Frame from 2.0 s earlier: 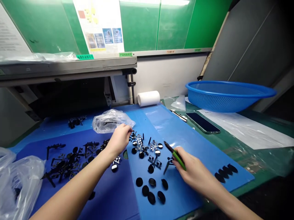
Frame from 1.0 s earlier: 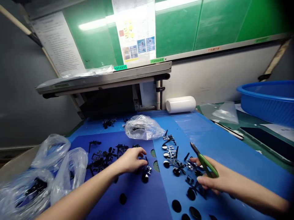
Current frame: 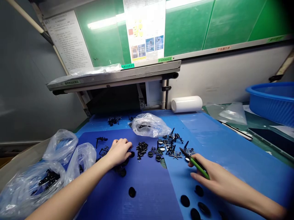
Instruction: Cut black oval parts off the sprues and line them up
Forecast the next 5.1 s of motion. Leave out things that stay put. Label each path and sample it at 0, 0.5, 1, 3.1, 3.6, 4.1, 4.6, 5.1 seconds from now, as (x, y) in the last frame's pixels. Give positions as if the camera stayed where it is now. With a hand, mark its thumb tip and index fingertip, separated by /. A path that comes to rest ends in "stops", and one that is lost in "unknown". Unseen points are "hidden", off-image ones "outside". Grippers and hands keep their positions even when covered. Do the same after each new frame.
green-handled cutters: (197, 164) (177, 171) (179, 169) stops
black oval part: (204, 209) (204, 209) (204, 209) (204, 209) (204, 209) (204, 209) (204, 209) (208, 214)
black oval part: (199, 191) (199, 191) (199, 191) outside outside stops
left hand: (131, 153)/(131, 149) (143, 154)/(141, 153) (147, 173)/(146, 178) outside unknown
right hand: (192, 172)/(191, 166) (187, 176)/(170, 165) (200, 177)/(189, 170) outside outside outside outside outside

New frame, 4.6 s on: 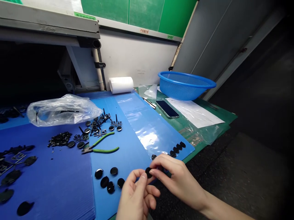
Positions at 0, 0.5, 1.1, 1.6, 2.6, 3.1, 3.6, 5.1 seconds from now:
black oval part: (114, 171) (115, 172) (121, 167) (140, 174) (165, 150) (165, 151) (165, 151) hidden
black oval part: (121, 183) (121, 183) (121, 183) (121, 183) (121, 183) (130, 180) (138, 178) (142, 151)
black oval part: (149, 172) (161, 151) (160, 154) (160, 154) (160, 155) (160, 155) (160, 155) hidden
left hand: (149, 171)/(145, 174) (121, 181)/(122, 169) (123, 174)/(123, 165) (143, 172)/(141, 171) (157, 176)/(155, 174) unknown
right hand: (153, 172)/(153, 174) (161, 148)/(159, 149) (159, 152)/(157, 154) (159, 152)/(157, 154) (164, 146)/(164, 147) (164, 148)/(163, 149) (163, 147)/(158, 144) (143, 148)/(139, 145)

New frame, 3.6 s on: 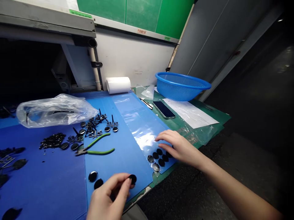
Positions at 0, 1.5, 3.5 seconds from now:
black oval part: (132, 180) (137, 152) (146, 151)
left hand: (128, 180)/(130, 179) (136, 156)/(135, 152) (134, 184)/(138, 178)
right hand: (158, 147)/(153, 144) (138, 149)/(134, 146) (145, 148)/(144, 149)

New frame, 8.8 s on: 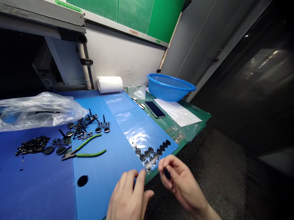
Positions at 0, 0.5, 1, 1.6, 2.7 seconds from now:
black oval part: (167, 174) (163, 143) (140, 134) (131, 139) (131, 139)
left hand: (146, 185)/(146, 168) (145, 176)/(146, 161) (144, 166)/(139, 150) (146, 171)/(135, 149) (85, 180)/(85, 175)
right hand: (164, 167)/(163, 169) (165, 141)/(164, 140) (141, 131)/(140, 132) (131, 137)/(130, 137) (130, 137)/(130, 138)

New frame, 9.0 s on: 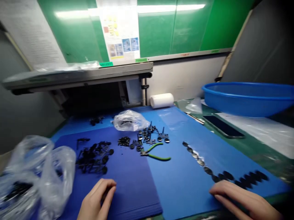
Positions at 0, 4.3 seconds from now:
green-handled cutters: (154, 153) (190, 131)
right hand: (216, 198)/(208, 193) (189, 141)/(189, 141)

